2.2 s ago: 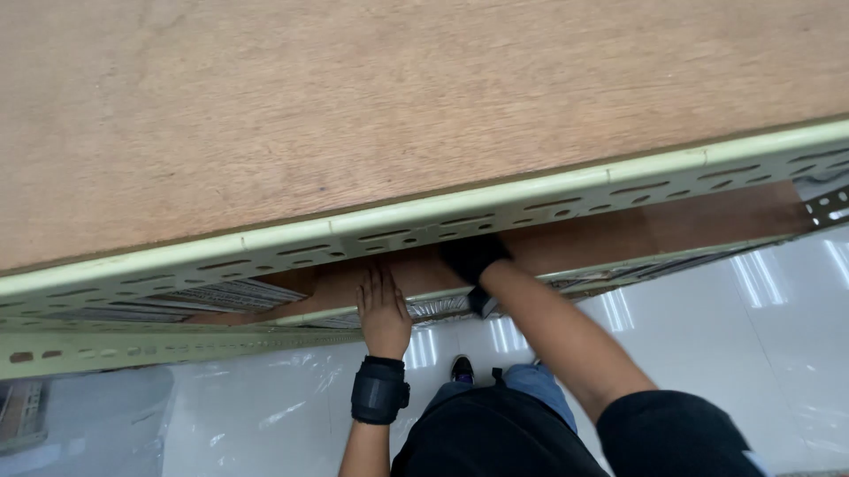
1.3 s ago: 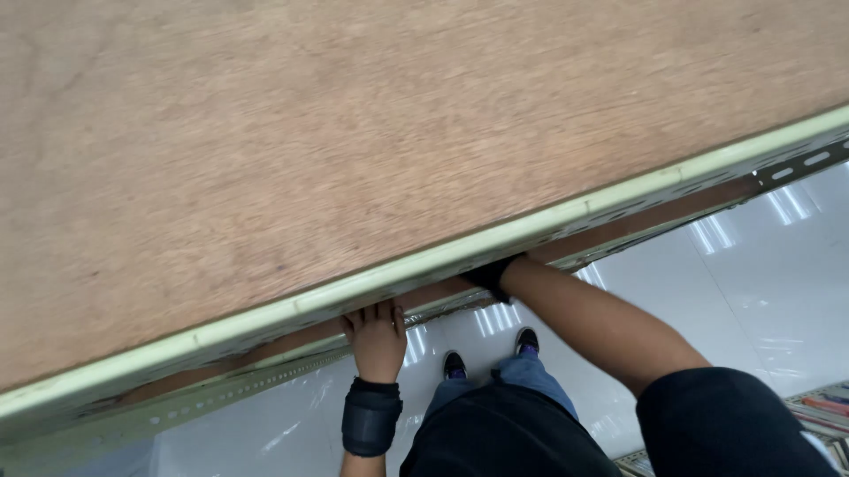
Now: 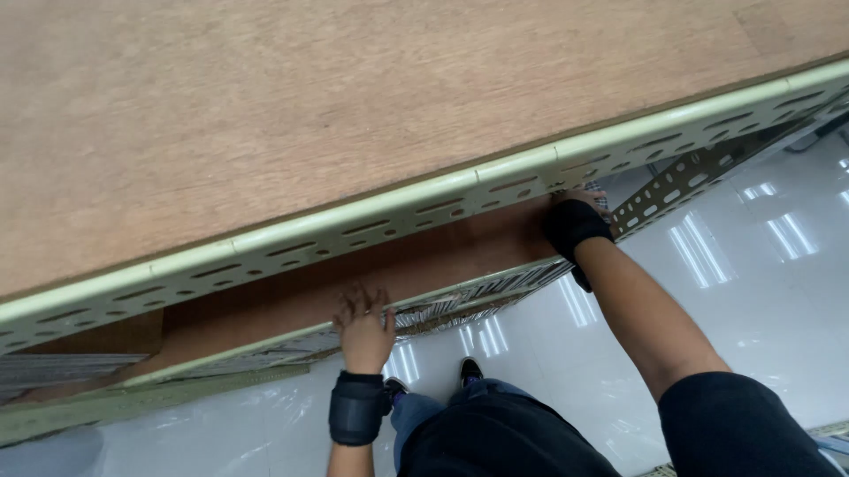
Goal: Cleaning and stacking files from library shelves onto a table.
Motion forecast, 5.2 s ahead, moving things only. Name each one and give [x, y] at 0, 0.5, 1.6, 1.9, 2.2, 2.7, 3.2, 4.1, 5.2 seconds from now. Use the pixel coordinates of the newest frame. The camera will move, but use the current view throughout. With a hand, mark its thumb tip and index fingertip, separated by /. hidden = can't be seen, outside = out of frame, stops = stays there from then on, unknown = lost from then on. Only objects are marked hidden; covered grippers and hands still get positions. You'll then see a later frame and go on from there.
blue plaid cloth: [597, 200] [420, 253] hidden hidden hidden hidden hidden hidden hidden
left hand: [389, 310]/[377, 288] [369, 313]/[356, 291] [234, 339]/[216, 317] [235, 338]/[217, 317] [235, 337]/[218, 316] [267, 321]/[254, 302] [367, 302]/[355, 285] [359, 311]/[348, 316] [362, 305]/[353, 282]
right hand: [552, 209]/[559, 191] [440, 276]/[444, 249] [249, 306]/[249, 287] [322, 296]/[322, 282] [351, 301]/[352, 292] [411, 279]/[413, 277] [433, 285]/[431, 277] [472, 263]/[474, 242] [468, 257]/[474, 240]

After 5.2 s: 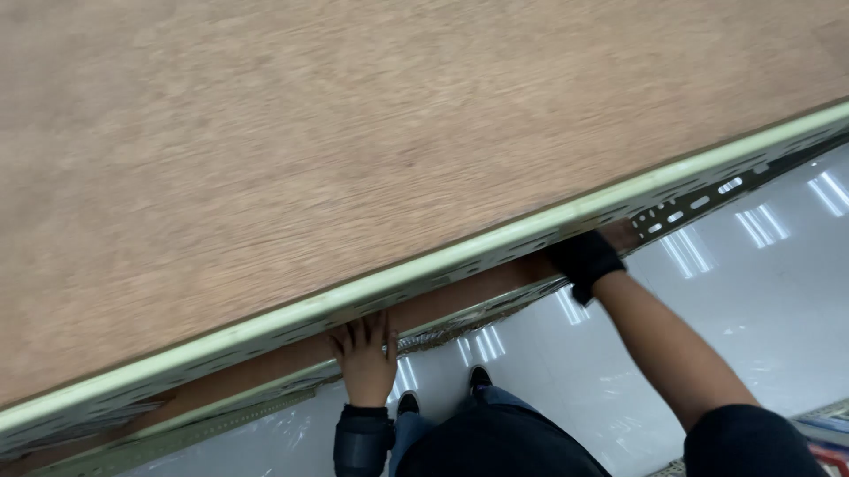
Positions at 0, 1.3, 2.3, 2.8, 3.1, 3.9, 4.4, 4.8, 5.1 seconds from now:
blue plaid cloth: hidden [441, 348] outside outside outside outside outside outside outside
left hand: [394, 333]/[382, 308] [402, 368]/[383, 332] [834, 289]/outside outside outside outside outside outside outside
right hand: [496, 272]/[500, 254] [477, 359]/[455, 332] unknown

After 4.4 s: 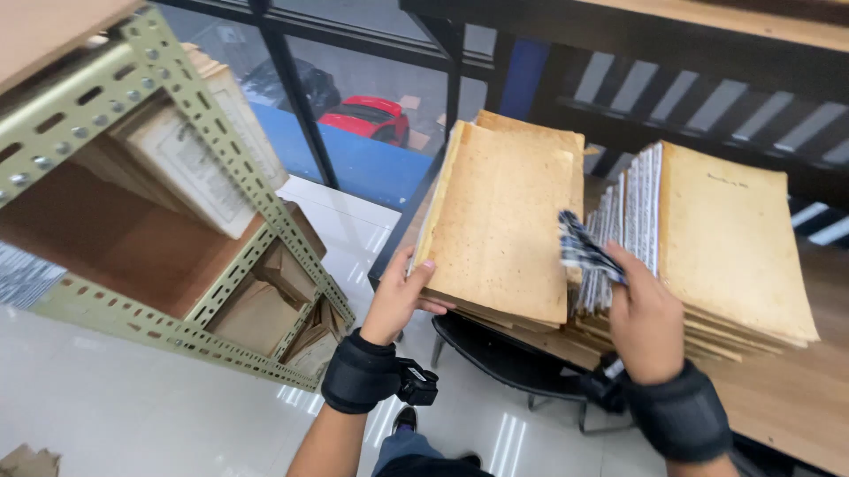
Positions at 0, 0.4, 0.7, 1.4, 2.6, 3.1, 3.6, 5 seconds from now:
blue plaid cloth: [586, 248] [522, 285] [539, 194] [503, 298] [520, 177] [486, 283] [507, 135] [427, 269]
tan bound file with taped corner: [499, 223] [505, 218] [507, 229] [508, 236] [515, 229] [511, 228] [521, 228] [510, 223]
left hand: [428, 260]/[428, 246] [416, 250]/[411, 224] [419, 259]/[417, 228] [415, 259]/[420, 225] [418, 260]/[420, 222] [417, 260]/[418, 221] [422, 261]/[421, 222] [393, 246]/[418, 225]
right hand: [613, 277]/[616, 255] [552, 317]/[514, 277] [559, 222]/[536, 195] [535, 332]/[497, 282] [543, 198]/[518, 182] [518, 304]/[482, 280] [519, 149]/[507, 145] [456, 291]/[426, 254]

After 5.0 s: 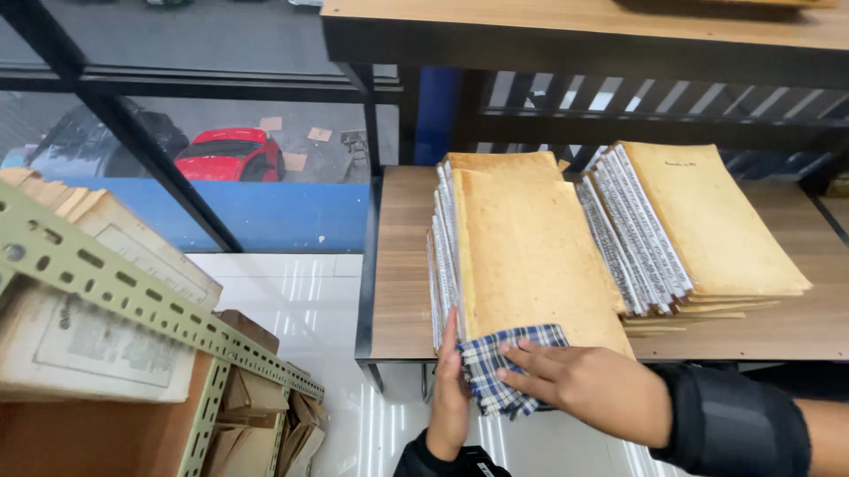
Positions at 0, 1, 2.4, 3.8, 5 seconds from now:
blue plaid cloth: [511, 367] [668, 311] [561, 190] [520, 325] [507, 165]
tan bound file with taped corner: [533, 265] [531, 231] [515, 259] [505, 250] [507, 251]
left hand: [452, 350]/[456, 309] [537, 324]/[509, 300] [456, 313]/[441, 296] [451, 308]/[444, 278] [455, 303]/[447, 273]
right hand: [553, 380]/[505, 352] [700, 337]/[668, 307] [588, 219]/[557, 193] [563, 359]/[507, 316] [529, 186]/[506, 178]

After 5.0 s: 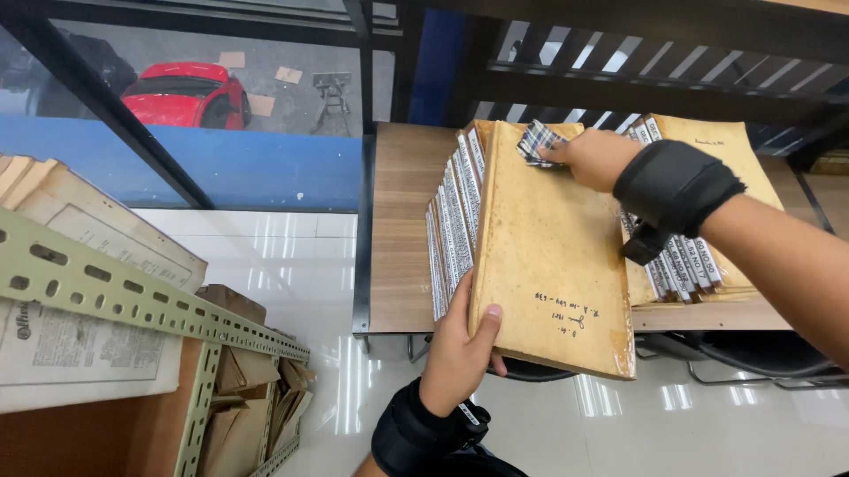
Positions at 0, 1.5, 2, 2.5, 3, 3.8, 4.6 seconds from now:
blue plaid cloth: [541, 143] [603, 337] [592, 274] [575, 274] stops
tan bound file with taped corner: [553, 249] [552, 267] [547, 434] outside outside outside outside
left hand: [496, 306]/[481, 267] [506, 296]/[499, 264] outside/[497, 444] outside outside outside outside
right hand: [563, 168]/[536, 157] [661, 398]/[597, 351] [598, 313]/[594, 279] outside outside outside outside

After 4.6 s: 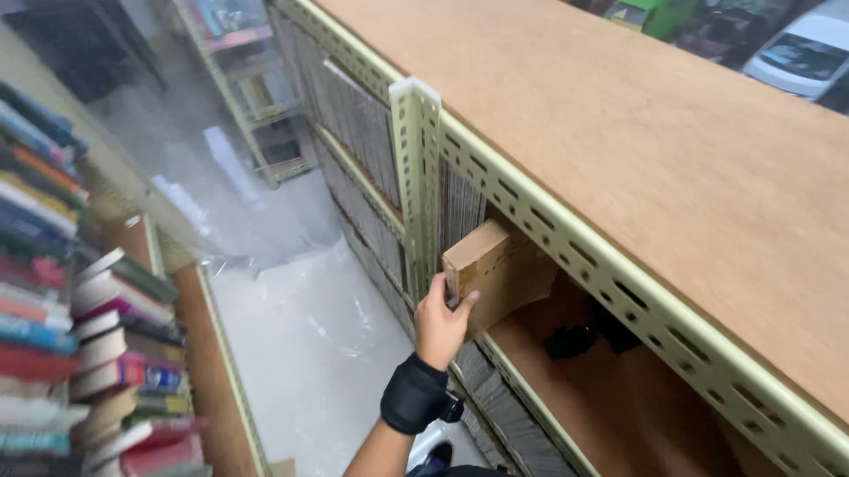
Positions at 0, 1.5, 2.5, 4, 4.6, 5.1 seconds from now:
left hand: [476, 294]/[454, 278] [491, 298]/[474, 287] outside unknown
right hand: [541, 256]/[548, 221] [527, 332]/[540, 320] outside unknown

